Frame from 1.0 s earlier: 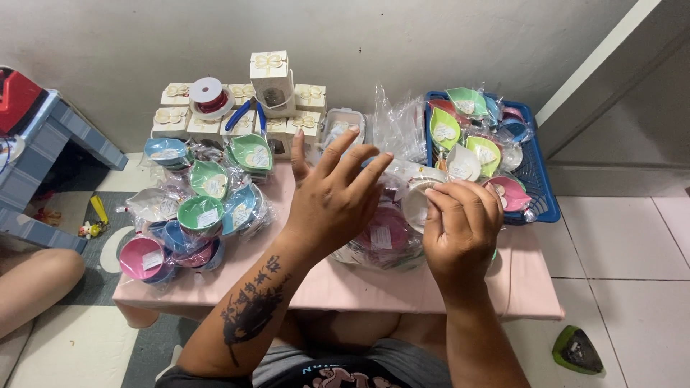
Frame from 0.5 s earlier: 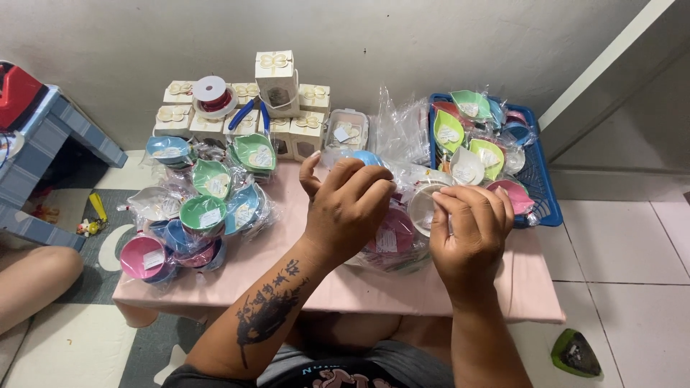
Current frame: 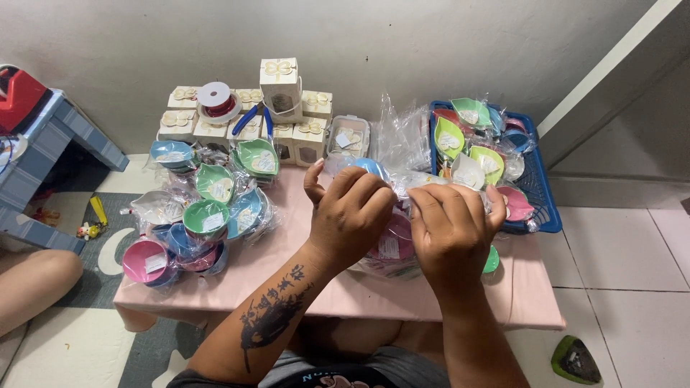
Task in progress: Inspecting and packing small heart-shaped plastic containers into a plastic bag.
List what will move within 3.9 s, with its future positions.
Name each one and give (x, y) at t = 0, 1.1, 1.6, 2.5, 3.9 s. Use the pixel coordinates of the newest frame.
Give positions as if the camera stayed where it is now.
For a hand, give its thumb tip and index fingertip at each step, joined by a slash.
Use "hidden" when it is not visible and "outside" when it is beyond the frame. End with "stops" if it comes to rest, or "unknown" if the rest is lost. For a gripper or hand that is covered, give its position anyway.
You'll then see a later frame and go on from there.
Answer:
left hand: (386, 190)/(382, 204) (403, 216)/(399, 203) (399, 213)/(401, 196) (353, 196)/(345, 185) (388, 203)/(385, 159)

